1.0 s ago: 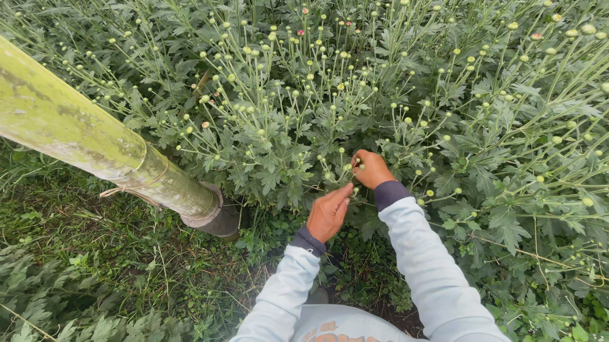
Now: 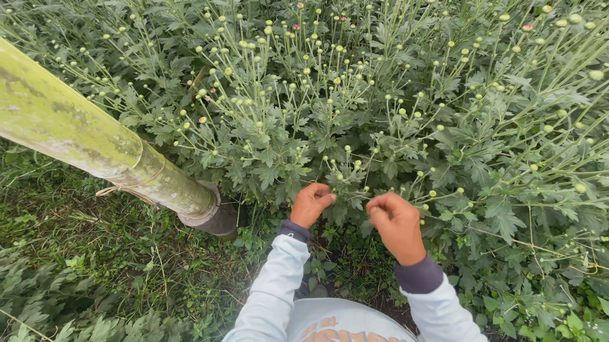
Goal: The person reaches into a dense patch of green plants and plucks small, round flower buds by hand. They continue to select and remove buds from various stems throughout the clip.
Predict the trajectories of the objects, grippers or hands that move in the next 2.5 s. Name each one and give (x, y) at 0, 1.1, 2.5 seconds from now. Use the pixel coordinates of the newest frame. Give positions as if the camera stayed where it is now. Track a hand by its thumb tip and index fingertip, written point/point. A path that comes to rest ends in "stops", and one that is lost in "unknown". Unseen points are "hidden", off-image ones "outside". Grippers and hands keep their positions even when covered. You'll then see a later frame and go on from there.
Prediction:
green flower stem with round buds: (348, 175) (358, 168) (367, 168)
left hand: (333, 196)/(329, 188) (331, 198)/(335, 196) (361, 180)/(361, 183)
right hand: (377, 208)/(368, 208) (368, 177)/(366, 176) (367, 177)/(367, 173)

